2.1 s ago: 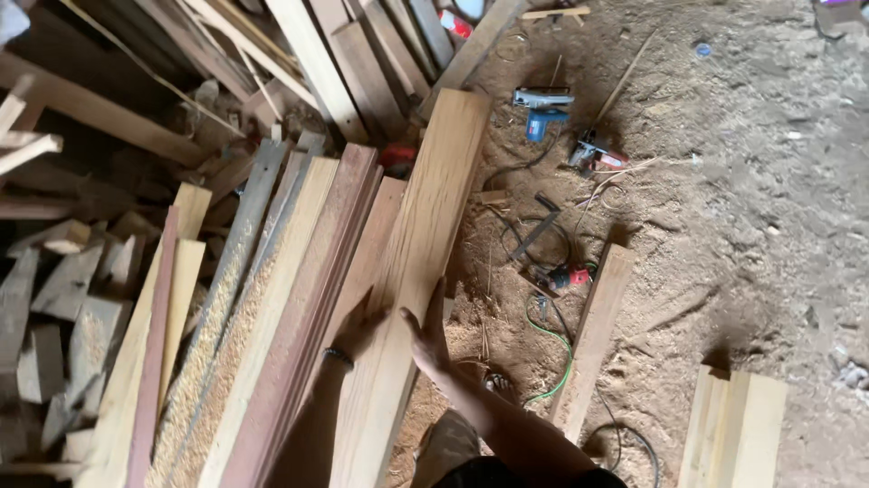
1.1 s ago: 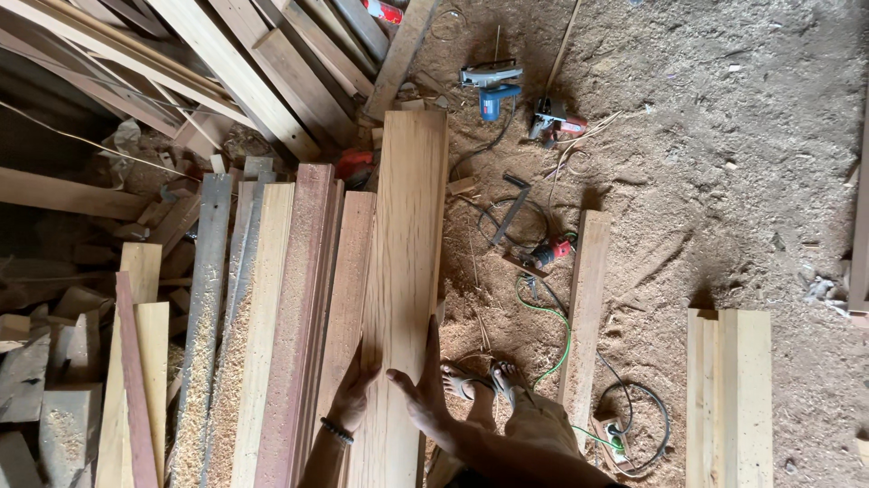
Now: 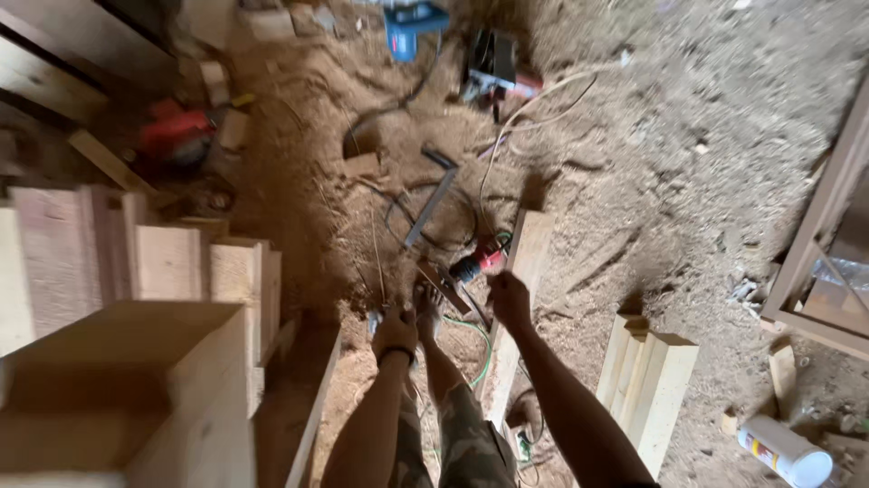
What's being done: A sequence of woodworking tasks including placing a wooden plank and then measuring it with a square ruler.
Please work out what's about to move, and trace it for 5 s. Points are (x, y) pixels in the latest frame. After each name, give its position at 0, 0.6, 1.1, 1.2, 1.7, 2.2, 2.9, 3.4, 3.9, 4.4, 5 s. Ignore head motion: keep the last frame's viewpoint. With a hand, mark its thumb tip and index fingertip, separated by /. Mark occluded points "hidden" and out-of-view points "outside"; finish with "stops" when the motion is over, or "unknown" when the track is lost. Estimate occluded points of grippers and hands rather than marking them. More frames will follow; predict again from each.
long pale wooden plank: (136, 407) (136, 407) (136, 407) (136, 407) (136, 407) (136, 407) (136, 407) (136, 407) (136, 407) outside outside
metal try square with black handle: (437, 192) (449, 189) (449, 189) (460, 198) (483, 329) outside (198, 432) (195, 421) (207, 424) stops
purple pencil: (494, 144) (495, 149) (479, 165) (491, 169) hidden hidden hidden hidden hidden hidden hidden
left hand: (415, 315)/(411, 324) (444, 229)/(429, 213) (435, 240)/(432, 230) (448, 259)/(446, 258) (497, 468)/(468, 433) outside outside outside outside outside outside/(109, 467)
right hand: (491, 283)/(489, 291) (493, 171)/(485, 154) (494, 175)/(492, 181) (498, 192)/(495, 182) (559, 405)/(560, 373) outside (302, 431)/(304, 399) (273, 429)/(272, 395) outside/(240, 445) outside/(242, 449) outside/(244, 437)

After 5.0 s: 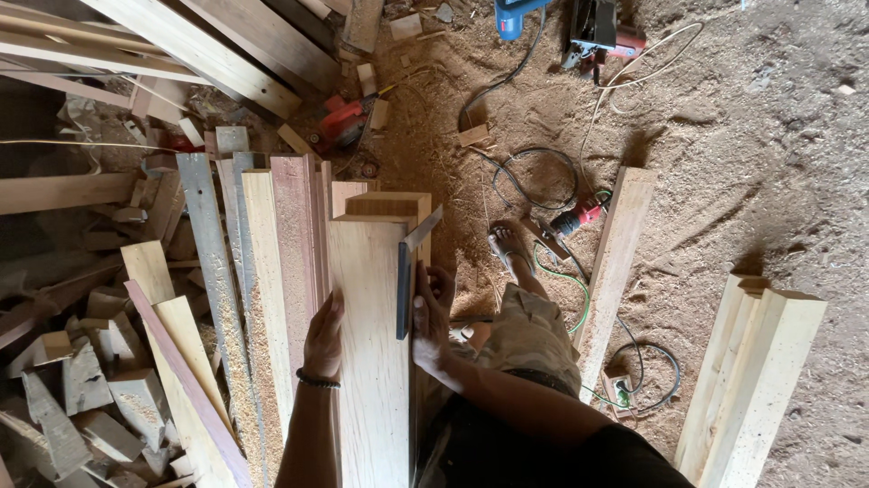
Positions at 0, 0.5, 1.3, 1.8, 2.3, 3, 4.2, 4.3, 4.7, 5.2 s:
metal try square with black handle: (411, 241) (411, 241) (414, 237) (415, 240) (413, 238) (411, 238) (411, 237) (410, 239) (406, 271) outside
left hand: (335, 320)/(344, 296) (342, 321)/(348, 298) (419, 278)/(394, 275) (411, 284)/(399, 293) (408, 283)/(398, 294) (406, 284)/(392, 291) (407, 283)/(393, 289) (407, 283)/(393, 288) (412, 317)/(394, 319) outside
right hand: (419, 308)/(421, 270) (421, 312)/(422, 273) (422, 289)/(433, 247) (421, 288)/(425, 252) (422, 289)/(423, 251) (417, 287)/(421, 248) (415, 287)/(419, 247) (415, 288)/(419, 247) (427, 305)/(417, 285) outside

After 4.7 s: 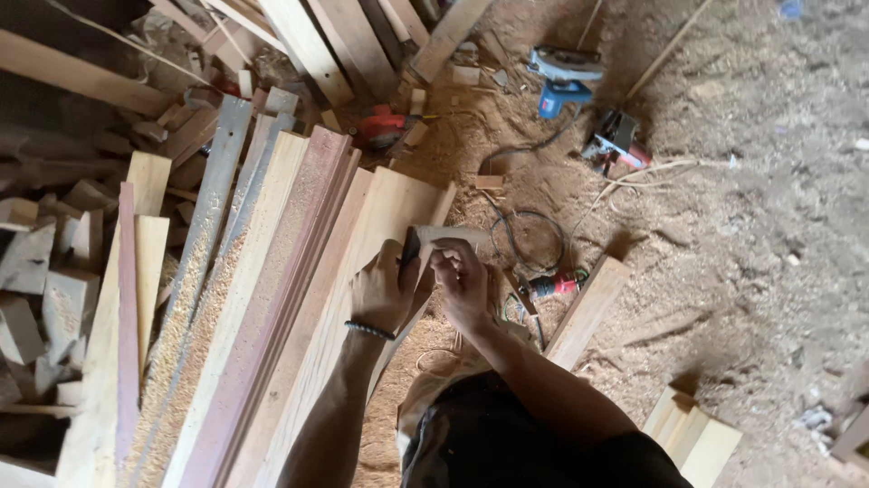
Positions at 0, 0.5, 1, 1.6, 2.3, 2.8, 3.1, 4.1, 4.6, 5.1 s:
long pale wooden plank: (339, 346) (339, 346) (339, 346) (339, 346) (339, 346) (339, 346) outside outside (374, 273) (374, 273)
metal try square with black handle: (429, 235) outside outside outside outside outside outside outside outside outside
left hand: (422, 271)/(405, 269) outside outside outside outside outside outside outside outside outside
right hand: (440, 263)/(436, 247) outside outside outside outside outside outside outside outside outside

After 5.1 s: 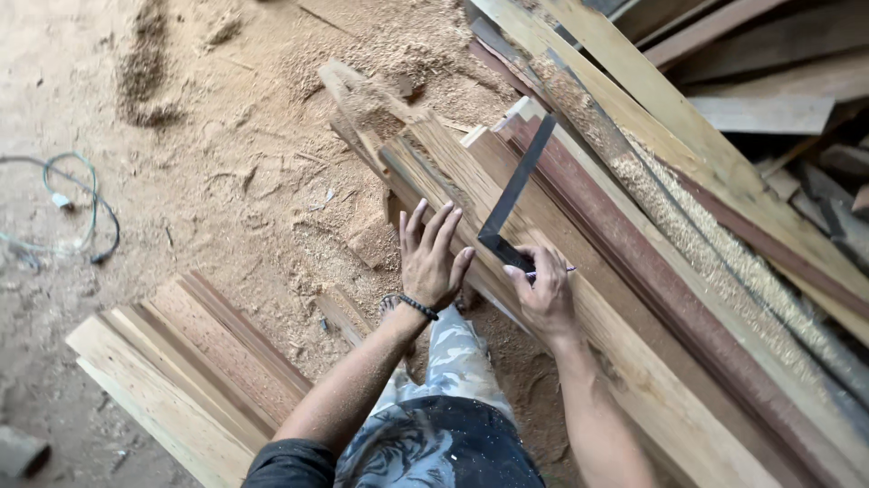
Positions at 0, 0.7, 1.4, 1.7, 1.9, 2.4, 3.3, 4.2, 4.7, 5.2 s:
metal try square with black handle: (506, 201) outside outside outside outside outside outside outside stops
purple pencil: (550, 271) outside outside outside outside outside outside outside outside outside
left hand: (478, 258)/(463, 218) outside outside outside outside outside outside outside outside outside
right hand: (509, 275)/(520, 261) outside outside outside outside outside outside outside outside outside

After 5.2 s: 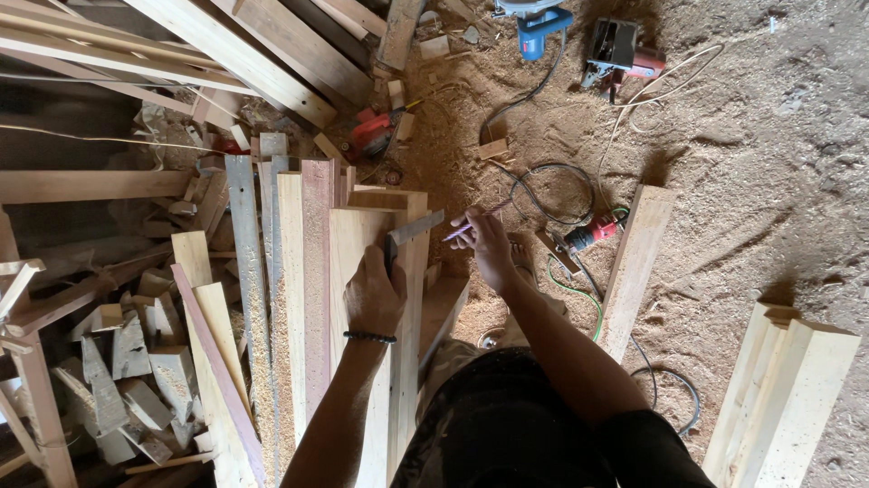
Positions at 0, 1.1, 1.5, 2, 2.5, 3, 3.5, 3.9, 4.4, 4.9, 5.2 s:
metal try square with black handle: (406, 232) (406, 230) (388, 242) outside outside outside outside outside outside outside outside
purple pencil: (468, 226) (449, 218) (369, 286) outside outside outside outside outside outside outside outside
left hand: (396, 269)/(386, 270) (399, 268)/(391, 270) (361, 295)/(361, 307) outside outside outside outside outside outside outside outside
right hand: (471, 219)/(456, 233) (452, 216)/(453, 222) (362, 301)/(354, 298) outside outside outside outside outside outside outside outside

